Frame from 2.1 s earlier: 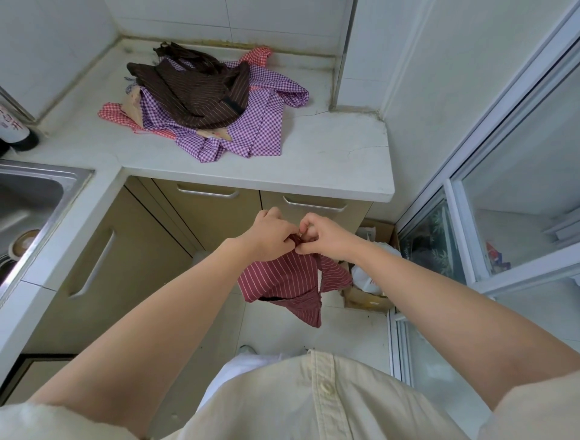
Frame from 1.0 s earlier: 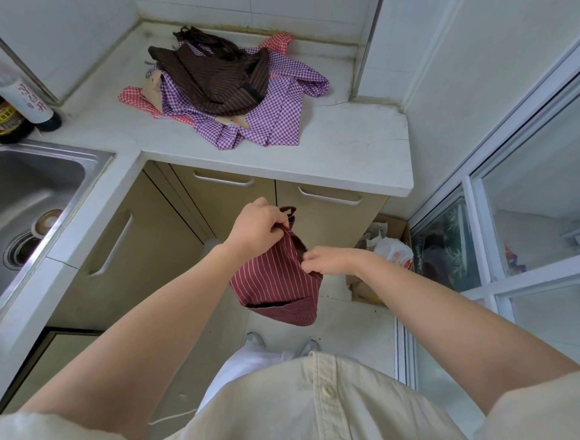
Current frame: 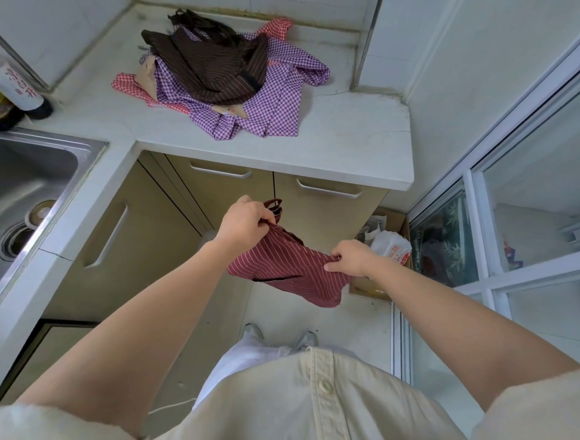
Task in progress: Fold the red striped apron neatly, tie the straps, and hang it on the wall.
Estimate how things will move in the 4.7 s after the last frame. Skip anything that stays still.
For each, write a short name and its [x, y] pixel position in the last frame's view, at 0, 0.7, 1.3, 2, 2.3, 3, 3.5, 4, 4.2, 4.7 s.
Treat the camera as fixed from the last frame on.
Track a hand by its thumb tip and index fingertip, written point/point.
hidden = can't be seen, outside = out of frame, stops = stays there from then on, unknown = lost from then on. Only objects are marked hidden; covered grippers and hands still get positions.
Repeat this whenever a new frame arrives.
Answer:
red striped apron: [290, 265] [288, 275] [272, 254] [285, 240] [257, 237] [276, 131] [273, 97] [270, 87] [280, 85] [291, 76]
left hand: [262, 221]/[274, 223] [271, 233]/[293, 236] [229, 205]/[250, 206] [247, 227]/[255, 182] [240, 199]/[237, 207] [251, 83]/[245, 92] [242, 38]/[238, 37] [247, 54]/[242, 64] [238, 68]/[237, 80] [230, 80]/[223, 90]
right hand: [323, 267]/[336, 272] [310, 259]/[300, 257] [310, 241]/[319, 248] [269, 207]/[265, 206] [252, 219]/[258, 211] [281, 82]/[296, 102] [267, 44]/[272, 54] [294, 61]/[299, 58] [309, 58]/[314, 51] [246, 92]/[252, 74]

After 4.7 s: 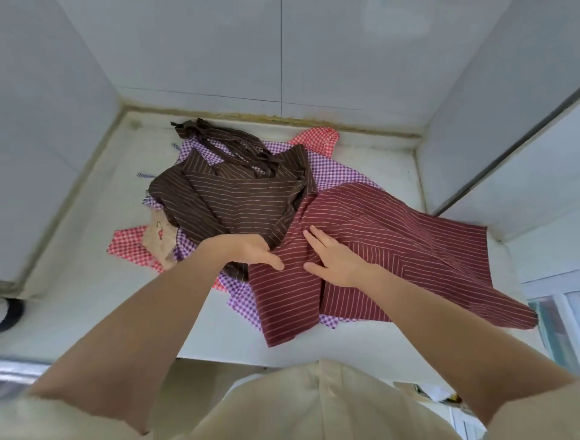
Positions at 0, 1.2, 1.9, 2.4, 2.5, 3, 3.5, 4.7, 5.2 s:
red striped apron: [372, 249] [311, 259] [294, 252] [316, 266] [315, 265] [317, 265] [312, 272] [323, 270] [329, 278]
left hand: [288, 265]/[275, 269] [236, 241]/[243, 217] [330, 263]/[326, 231] [340, 255]/[327, 239] [338, 256]/[324, 240] [337, 260]/[320, 240] [332, 231]/[316, 233] [328, 235]/[310, 242] [330, 238]/[321, 258]
right hand: [304, 263]/[305, 228] [262, 264]/[259, 234] [410, 312]/[448, 297] [413, 252]/[421, 226] [401, 248]/[406, 219] [410, 240]/[411, 239] [368, 305]/[352, 304] [472, 214]/[468, 216] [456, 263]/[462, 267]

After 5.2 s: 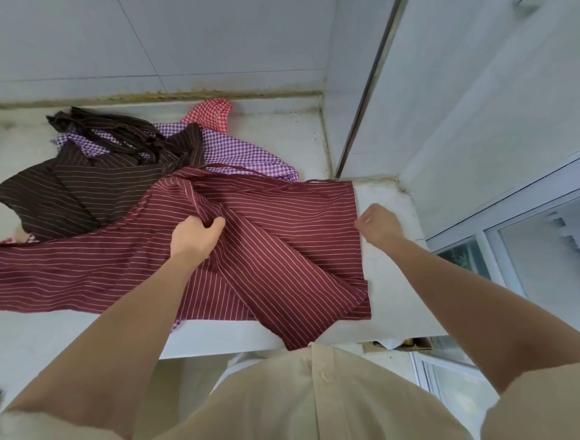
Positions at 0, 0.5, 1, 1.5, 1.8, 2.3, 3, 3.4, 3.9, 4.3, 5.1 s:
red striped apron: [222, 259] [213, 266] [209, 254] [208, 257] [203, 250] [203, 245] [201, 243] [201, 245] [198, 237] [196, 234] [195, 240]
left hand: [219, 217]/[210, 240] [231, 202]/[265, 208] [241, 207]/[261, 223] [207, 214]/[214, 227] [210, 207]/[215, 221] [208, 200]/[215, 218] [185, 186]/[194, 178] [169, 193]/[159, 181] [165, 165]/[173, 170] [166, 166]/[171, 164] [126, 205]/[125, 214]
right hand: [357, 221]/[362, 224] [246, 246]/[285, 222] [322, 214]/[326, 226] [256, 203]/[263, 205] [239, 124]/[238, 126] [229, 172]/[234, 171] [220, 199]/[237, 170] [292, 172]/[290, 176] [174, 164]/[182, 169] [172, 165]/[176, 162] [176, 168]/[180, 162]

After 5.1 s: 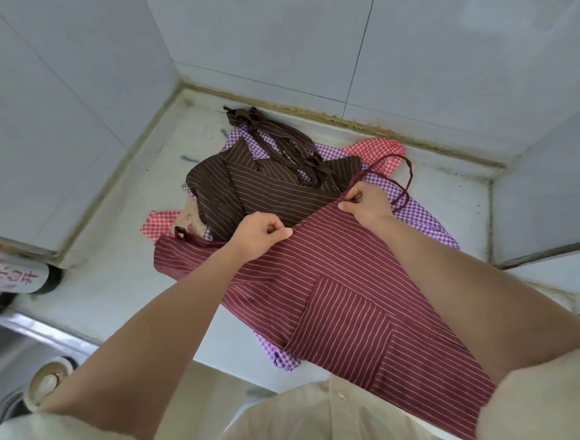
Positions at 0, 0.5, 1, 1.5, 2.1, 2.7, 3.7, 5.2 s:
red striped apron: [340, 286] [343, 286] [344, 293] [324, 300] [319, 291] [332, 294] [346, 294] [339, 282]
left hand: [290, 228]/[285, 235] [270, 235]/[265, 237] [161, 276]/[154, 258] [177, 260]/[185, 259] [150, 258]/[151, 249] [175, 251]/[169, 239] [245, 247]/[241, 247] [391, 322]/[398, 290]
right hand: [339, 203]/[345, 199] [308, 199]/[305, 183] [208, 256]/[212, 235] [221, 243]/[206, 247] [185, 230]/[192, 236] [212, 239]/[204, 224] [269, 235]/[268, 239] [443, 366]/[460, 347]

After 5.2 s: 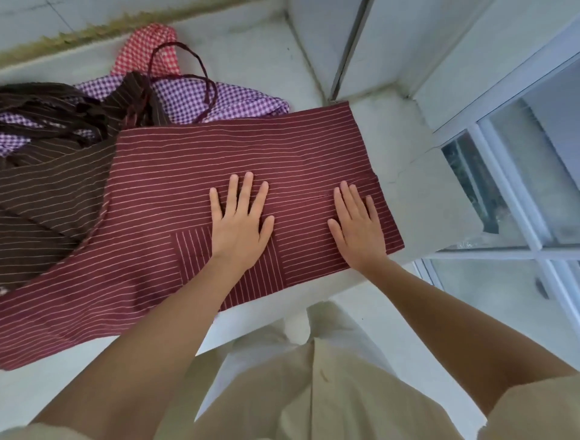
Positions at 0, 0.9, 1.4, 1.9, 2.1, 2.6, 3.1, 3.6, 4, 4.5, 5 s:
red striped apron: [217, 213] [217, 204] [220, 211] [231, 214] [227, 222] stops
left hand: [270, 214]/[260, 182] [328, 188]/[327, 174] [323, 192]/[326, 173] [329, 206]/[321, 169] [323, 221]/[301, 186] [309, 247]/[272, 216] [309, 247]/[266, 215] [246, 274]/[220, 253] [171, 331]/[135, 321] [114, 357]/[124, 362] [120, 340]/[125, 341]
right hand: [331, 216]/[338, 190] [382, 206]/[387, 216] [381, 228]/[381, 227] [389, 215]/[396, 201] [341, 196]/[337, 163] [322, 214]/[318, 182] [317, 199]/[314, 168] [307, 211]/[306, 181] [220, 293]/[204, 264] [175, 322]/[156, 288] [200, 317]/[175, 293]

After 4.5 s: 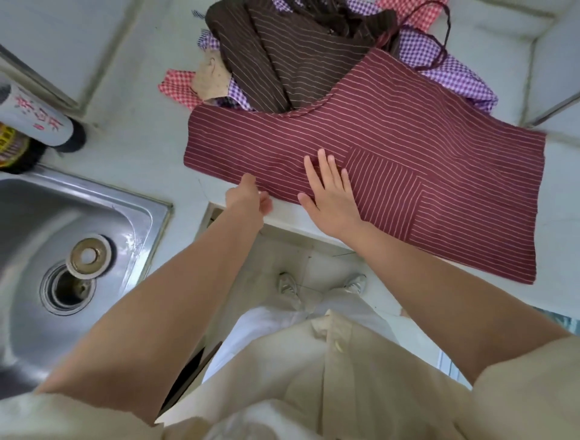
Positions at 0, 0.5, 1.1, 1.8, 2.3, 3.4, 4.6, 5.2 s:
red striped apron: [385, 154] [387, 153] [386, 158] [422, 162] [451, 180] [451, 184] [468, 184] [468, 184]
left hand: [252, 181]/[257, 189] [264, 173]/[265, 177] [241, 148]/[240, 151] [432, 218]/[434, 211] [417, 200]/[416, 174] [387, 189]/[353, 172] [445, 224]/[444, 193] [438, 189]/[435, 160]
right hand: [302, 192]/[309, 159] [316, 205]/[311, 176] [318, 202]/[321, 165] [523, 178]/[460, 185] [528, 240]/[515, 241] [521, 235]/[522, 239] [468, 223]/[476, 199] [453, 198]/[459, 168]

